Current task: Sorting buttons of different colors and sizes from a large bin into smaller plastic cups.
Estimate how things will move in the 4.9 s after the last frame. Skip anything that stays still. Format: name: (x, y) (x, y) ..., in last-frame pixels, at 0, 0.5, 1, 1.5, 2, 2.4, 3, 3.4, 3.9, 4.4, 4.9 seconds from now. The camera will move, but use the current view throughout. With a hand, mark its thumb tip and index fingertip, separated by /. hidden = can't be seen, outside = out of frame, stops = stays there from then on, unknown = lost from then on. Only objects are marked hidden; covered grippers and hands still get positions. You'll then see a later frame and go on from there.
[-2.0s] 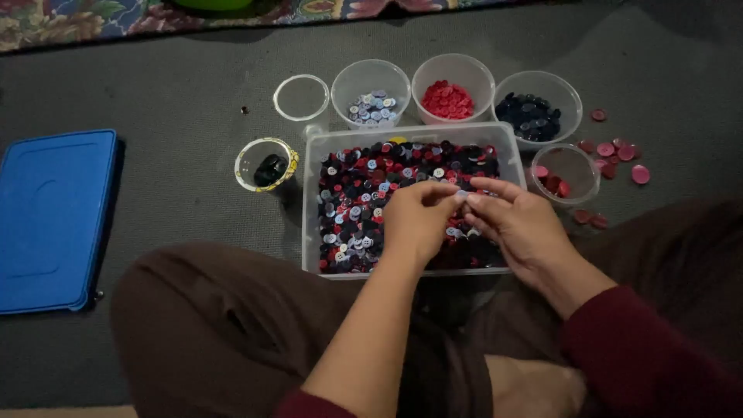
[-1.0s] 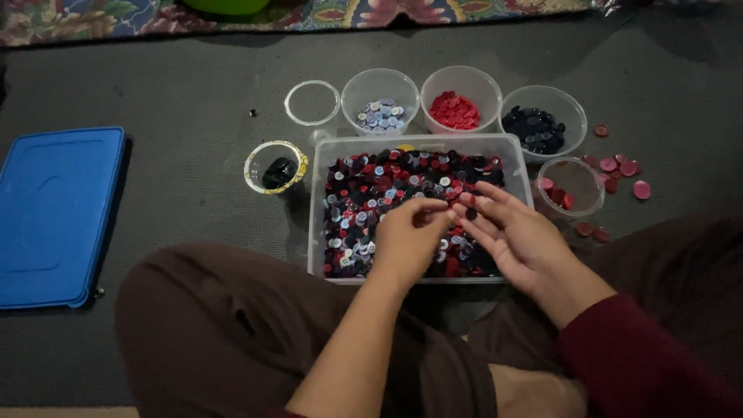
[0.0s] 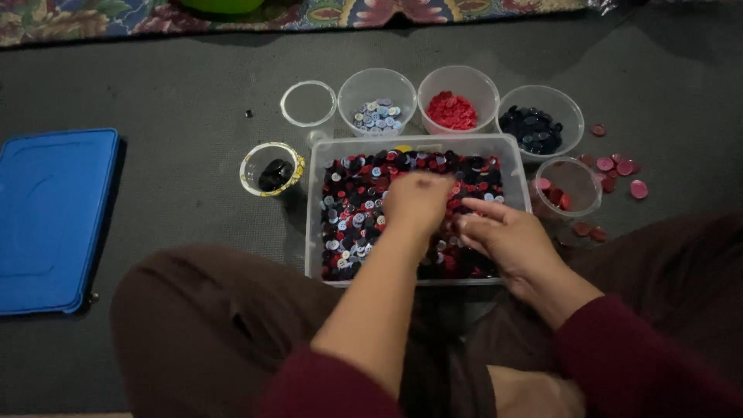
left hand: (448, 187)/(446, 193) (424, 219)/(415, 216) (435, 250)/(421, 243) (437, 231)/(438, 229) (463, 210)/(455, 200) (454, 210)/(455, 198) (411, 202)/(407, 202) (397, 178)/(389, 177) (401, 177)/(392, 164) (421, 257)/(416, 239) (429, 220)/(425, 214)
right hand: (464, 227)/(466, 198) (486, 182)/(488, 167) (455, 212)/(456, 191) (453, 229)/(448, 218) (471, 197)/(473, 183) (467, 206)/(461, 194) (460, 210)/(459, 199) (469, 197)/(464, 191) (464, 181)/(457, 196) (451, 221)/(450, 211) (475, 218)/(469, 205)

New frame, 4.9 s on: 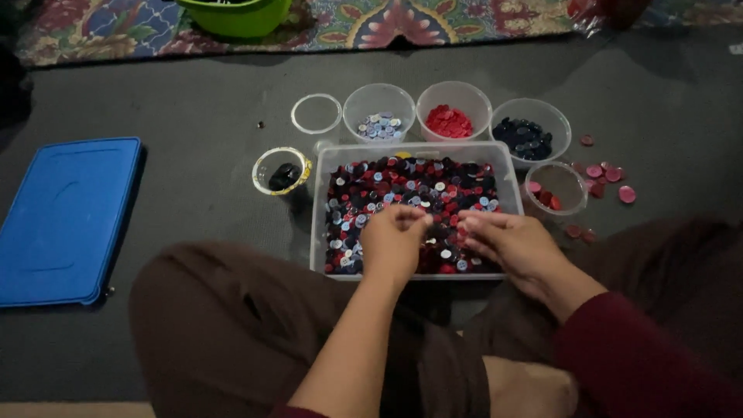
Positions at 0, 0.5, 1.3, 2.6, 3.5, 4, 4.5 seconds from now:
off-white button: hidden (464, 229) (451, 236) (461, 225) (461, 218) (457, 214) (473, 192)
left hand: (427, 224)/(424, 220) (457, 239)/(448, 224) (452, 256)/(443, 239) (448, 238)/(443, 243) (435, 212)/(428, 209) (447, 142)/(434, 137) (476, 207)/(468, 185)
right hand: (470, 222)/(465, 212) (473, 226)/(461, 212) (454, 241)/(450, 223) (461, 229)/(464, 210) (464, 223)/(468, 204) (458, 218)/(463, 205) (475, 196)/(482, 181)

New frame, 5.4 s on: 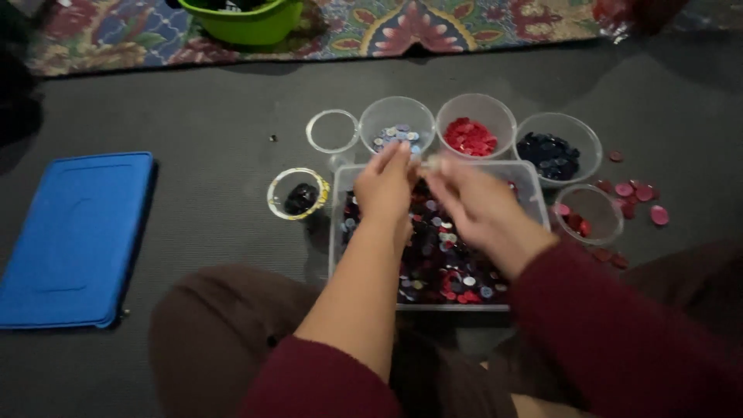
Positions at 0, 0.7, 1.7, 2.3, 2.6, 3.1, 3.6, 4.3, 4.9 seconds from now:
white four-hole button: hidden hidden (502, 228) (523, 230) (525, 230) (505, 247) (470, 204) hidden hidden
left hand: (409, 145)/(396, 144) (435, 268)/(438, 253) (467, 235)/(469, 225) (481, 241)/(481, 232) (467, 238)/(476, 226) (496, 245)/(502, 242) (469, 207)/(464, 211) (458, 273)/(453, 258) (448, 236)/(449, 217)
right hand: (449, 163)/(447, 153) (451, 277)/(468, 247) (482, 234)/(499, 201) (508, 230)/(508, 222) (505, 226)/(495, 220) (491, 260)/(487, 250) (482, 254)/(485, 246) (475, 277)/(472, 260) (497, 247)/(497, 232)

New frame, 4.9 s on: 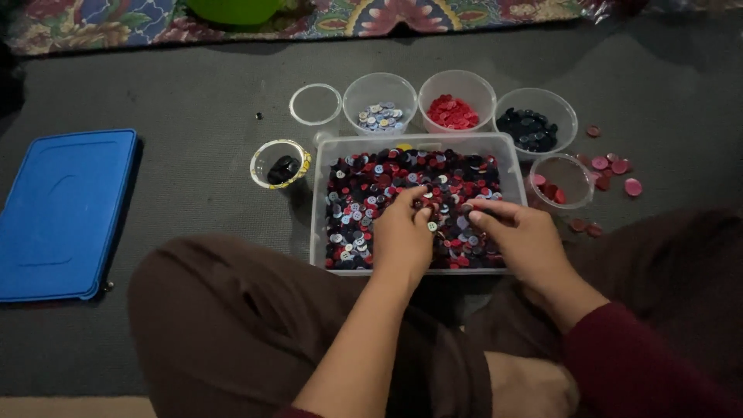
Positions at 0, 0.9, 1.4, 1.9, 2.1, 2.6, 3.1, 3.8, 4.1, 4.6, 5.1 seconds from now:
pale grey button: hidden (450, 210) (439, 220) (429, 219) (424, 215) hidden hidden hidden hidden hidden hidden
small dark red button: (467, 208) (466, 219) (464, 217) (464, 224) (460, 221) (447, 222) hidden hidden hidden hidden hidden
left hand: (424, 210)/(426, 193) (442, 218)/(444, 215) (431, 230)/(433, 230) (427, 225)/(422, 216) (424, 224)/(422, 217) (401, 153)/(396, 153) (427, 241)/(419, 229) (416, 243)/(406, 233) (406, 242)/(363, 216) (444, 260)/(409, 219) (422, 193)/(406, 189)
right hand: (472, 220)/(472, 206) (472, 221)/(468, 204) (473, 225)/(475, 208) (467, 231)/(467, 220) (465, 231)/(464, 220) (454, 231)/(454, 223) (457, 148)/(460, 169) (436, 262)/(438, 237) (457, 242)/(478, 212) (424, 235)/(435, 235) (440, 194)/(442, 188)

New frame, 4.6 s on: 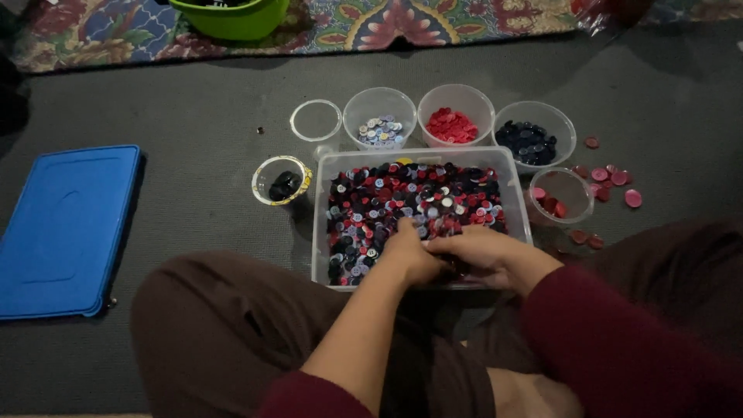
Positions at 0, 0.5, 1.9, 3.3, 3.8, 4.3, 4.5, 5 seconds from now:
left hand: (449, 271)/(414, 229) (425, 205)/(410, 200) (454, 243)/(466, 222) (440, 221)/(442, 217) (438, 215)/(439, 211) (435, 209)/(434, 208) (435, 213)/(437, 211) (431, 213)/(433, 219)
right hand: (428, 247)/(439, 246) (444, 206)/(446, 200) (466, 236)/(456, 220) (475, 227)/(467, 209) (452, 235)/(452, 224) (475, 215)/(468, 192) (467, 210)/(469, 187) (476, 171)/(479, 160)

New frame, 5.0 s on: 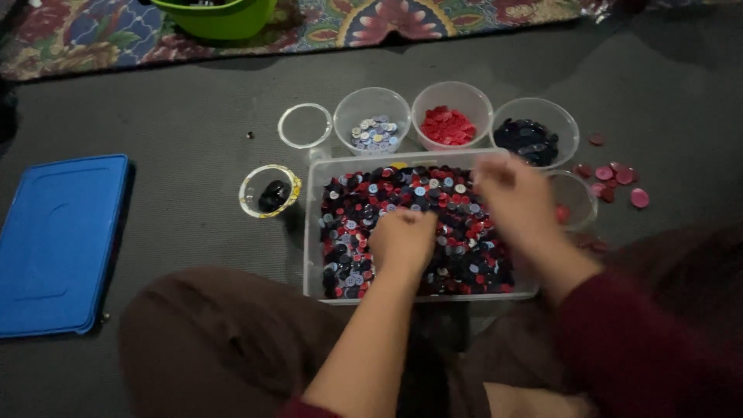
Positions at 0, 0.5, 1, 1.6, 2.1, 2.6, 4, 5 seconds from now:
left hand: (427, 222)/(430, 228) (447, 211)/(427, 198) (419, 237)/(423, 231) (444, 230)/(438, 217) (423, 208)/(426, 210) (415, 214)/(402, 210) (428, 224)/(435, 219) (427, 254)/(428, 252)
right hand: (472, 178)/(476, 166) (458, 263)/(456, 233) (443, 250)/(444, 235) (460, 226)/(471, 217) (468, 226)/(462, 227) (480, 198)/(477, 207) (451, 226)/(452, 221) (454, 270)/(450, 263)

